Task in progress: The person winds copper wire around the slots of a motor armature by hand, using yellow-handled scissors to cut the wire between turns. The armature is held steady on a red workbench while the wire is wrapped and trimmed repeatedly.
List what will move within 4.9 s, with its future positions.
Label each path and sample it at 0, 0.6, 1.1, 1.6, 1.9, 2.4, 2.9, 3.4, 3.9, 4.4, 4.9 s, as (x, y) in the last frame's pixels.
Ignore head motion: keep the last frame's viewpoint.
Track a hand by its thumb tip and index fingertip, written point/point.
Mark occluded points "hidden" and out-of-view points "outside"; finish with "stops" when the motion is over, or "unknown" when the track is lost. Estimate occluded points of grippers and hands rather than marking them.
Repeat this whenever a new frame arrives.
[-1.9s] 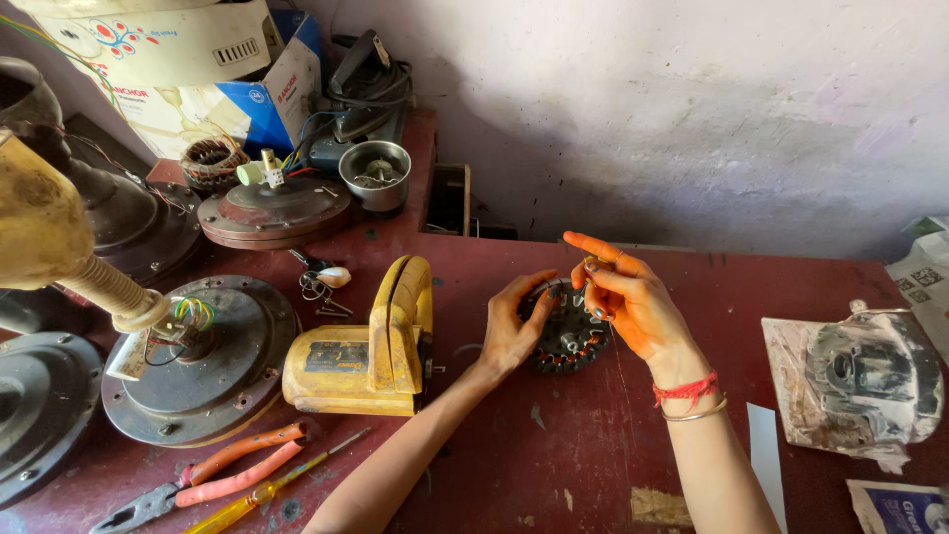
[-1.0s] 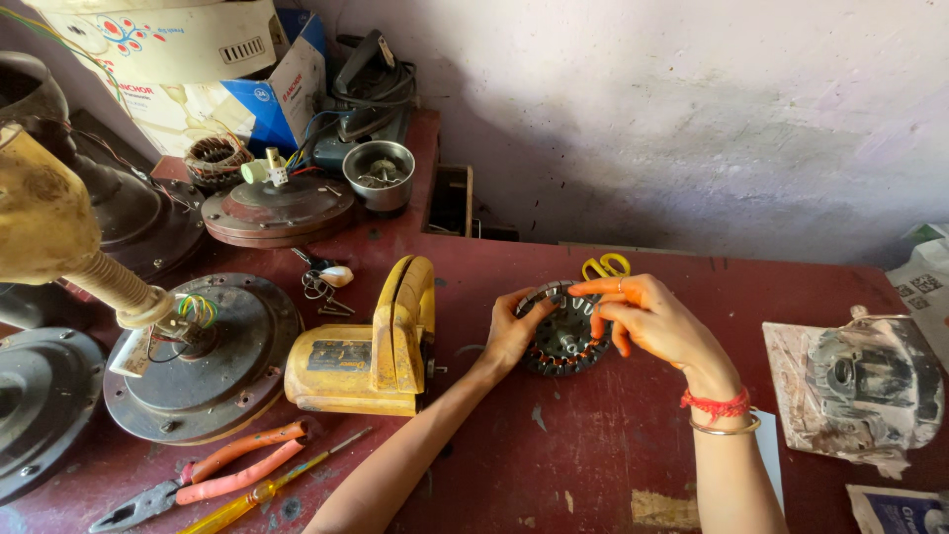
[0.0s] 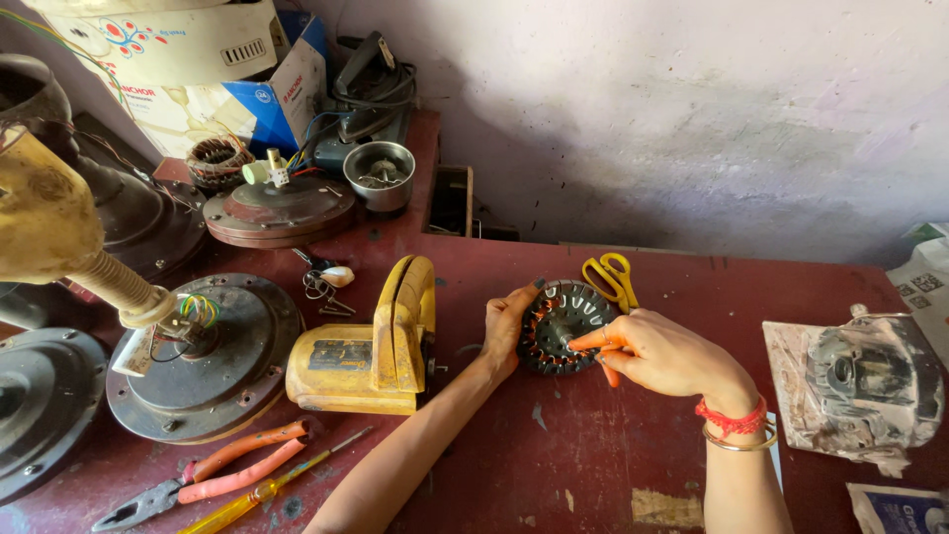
thin copper wire: (608, 392) hidden hidden (609, 365) (612, 365) (627, 370) (615, 365) (622, 361) (630, 371) hidden hidden
left hand: (536, 287)/(547, 298) (538, 283)/(540, 287) (554, 312)/(544, 296) (550, 285)/(541, 296) (547, 283)/(542, 300) (540, 284)/(541, 289) (537, 284)/(541, 285) (536, 283)/(541, 289) (531, 283)/(538, 292) (532, 284)/(531, 279) (530, 287)/(550, 288)
right hand: (602, 359)/(567, 345) (593, 381)/(551, 369) (598, 330)/(568, 322) (601, 308)/(574, 299) (597, 306)/(568, 300) (589, 308)/(562, 301) (590, 290)/(563, 276) (609, 275)/(595, 262) (581, 282)/(572, 272) (580, 293)/(574, 284) (580, 294)/(575, 282)

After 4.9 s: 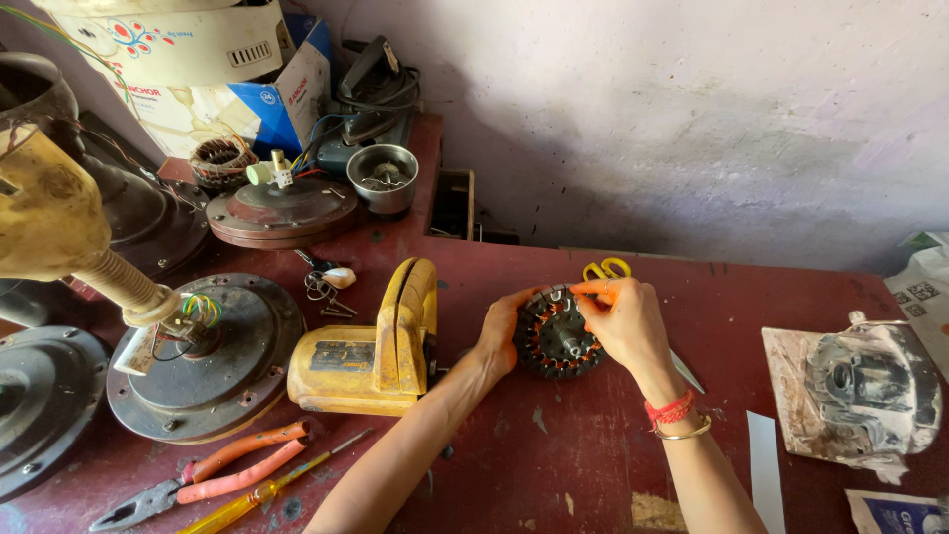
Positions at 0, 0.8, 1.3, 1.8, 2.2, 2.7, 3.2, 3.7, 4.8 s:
thin copper wire: hidden hidden hidden hidden (737, 337) (700, 258) (729, 357) (663, 281) (571, 284)
left hand: (531, 290)/(550, 291) (526, 287)/(543, 303) (550, 299)/(555, 286) (562, 301)/(561, 286) (566, 302)/(566, 282) (549, 313)/(584, 283) (555, 295)/(562, 295) (539, 298)/(558, 287) (545, 282)/(553, 286)
right hand: (580, 297)/(576, 285) (598, 349)/(596, 340) (622, 337)/(605, 335) (805, 328)/(692, 292) (877, 363)/(753, 264) (746, 287)/(714, 271) (706, 261)/(692, 248) (673, 294)/(668, 268) (591, 283)/(584, 273)

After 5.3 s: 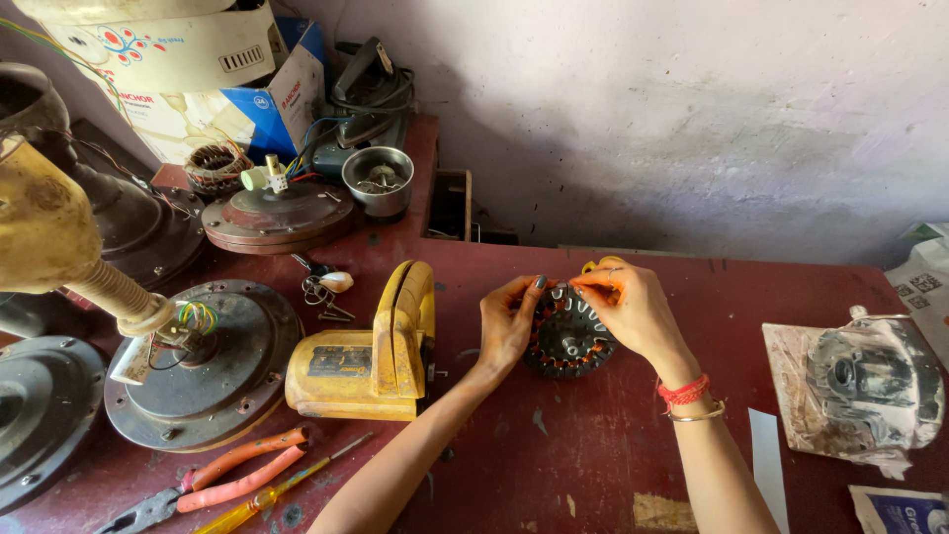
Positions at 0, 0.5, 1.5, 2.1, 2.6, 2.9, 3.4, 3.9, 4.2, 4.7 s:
thin copper wire: (560, 285) (651, 380) (623, 383) (632, 408) (574, 297) (573, 299) (578, 299) (574, 301) (570, 313) (547, 335)
left hand: (543, 281)/(553, 282) (564, 309)/(562, 286) (549, 302)/(536, 272) (553, 303)/(550, 287) (560, 302)/(563, 306) (558, 302)/(559, 307) (559, 303)/(562, 303) (560, 304)/(561, 304) (556, 304)/(561, 303) (543, 302)/(552, 294)
right hand: (580, 288)/(578, 278) (577, 310)/(572, 302) (589, 270)/(572, 237) (579, 280)/(571, 253) (587, 304)/(583, 290) (586, 310)/(581, 297) (589, 304)/(585, 297) (590, 305)/(582, 299) (582, 320)/(577, 312) (566, 343)/(555, 335)

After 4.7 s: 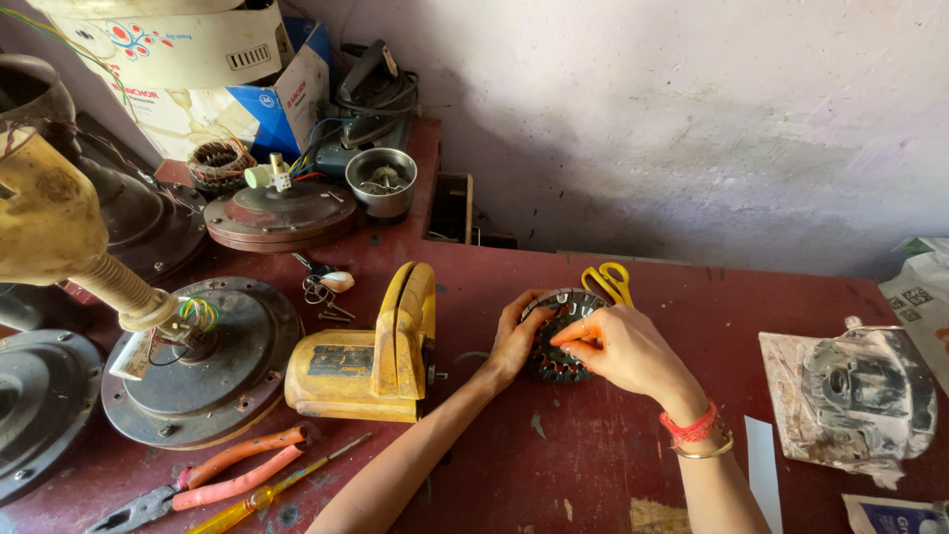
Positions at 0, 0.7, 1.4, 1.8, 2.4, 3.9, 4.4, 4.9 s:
thin copper wire: (552, 341) (583, 299) (538, 316) (571, 305) (564, 338) stops
right hand: (570, 349)/(559, 341) (605, 307)/(591, 300) (561, 327)/(545, 314) (595, 317)/(579, 304) (572, 309)/(571, 300) (580, 310)/(580, 294) (570, 313)/(571, 300) (565, 314)/(566, 303)

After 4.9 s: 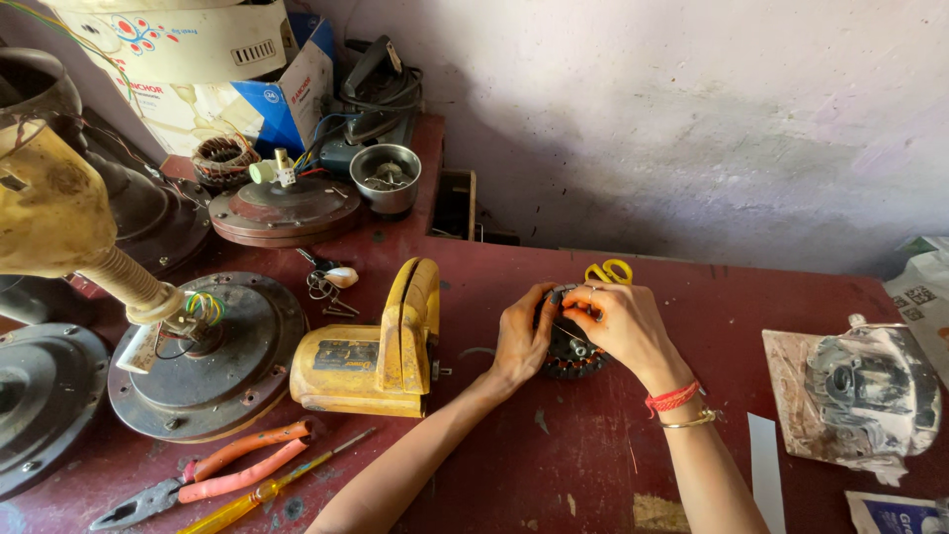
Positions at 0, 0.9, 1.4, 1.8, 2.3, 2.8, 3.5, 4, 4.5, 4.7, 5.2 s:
thin copper wire: (572, 335) (640, 392) (625, 394) (625, 391) (640, 391) (661, 407) (668, 419) (675, 417) (668, 421) (649, 419) (626, 364)
left hand: (555, 296)/(557, 286) (554, 297)/(557, 286) (555, 298)/(554, 282) (554, 297)/(558, 279) (555, 304)/(558, 290) (553, 306)/(559, 314) (545, 298)/(552, 301) (550, 300)/(557, 293) (579, 320)/(555, 291) (561, 297)/(555, 295) (554, 297)/(553, 288)
right hand: (567, 311)/(569, 300) (592, 275)/(571, 284) (587, 272)/(571, 254) (585, 273)/(569, 257) (589, 286)/(588, 274) (592, 308)/(590, 301) (588, 327)/(583, 320) (592, 337)/(588, 328) (590, 331)/(583, 324) (594, 324)/(584, 321) (609, 304)/(581, 297)

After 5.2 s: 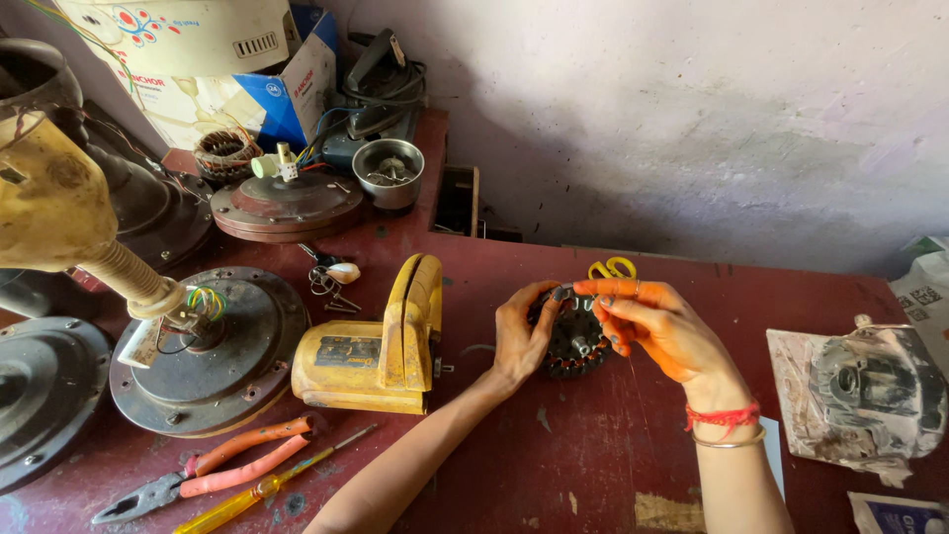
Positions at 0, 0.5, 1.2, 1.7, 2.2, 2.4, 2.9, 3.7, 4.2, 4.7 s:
thin copper wire: (630, 363) (607, 362) (603, 365) (603, 365) (604, 365) (608, 368) (629, 364) (630, 381) (636, 387) (642, 387)
left hand: (558, 296)/(557, 286) (559, 301)/(558, 276) (566, 308)/(555, 273) (566, 316)/(547, 264) (566, 319)/(542, 264) (563, 324)/(549, 271) (564, 320)/(550, 269) (558, 323)/(542, 265) (565, 319)/(554, 280) (564, 319)/(556, 286)
right hand: (614, 303)/(586, 296) (580, 296)/(567, 259) (573, 308)/(554, 267) (574, 315)/(554, 272) (575, 315)/(553, 272) (579, 316)/(556, 273) (597, 309)/(572, 279) (570, 323)/(556, 308) (569, 331)/(552, 309) (579, 320)/(558, 317)

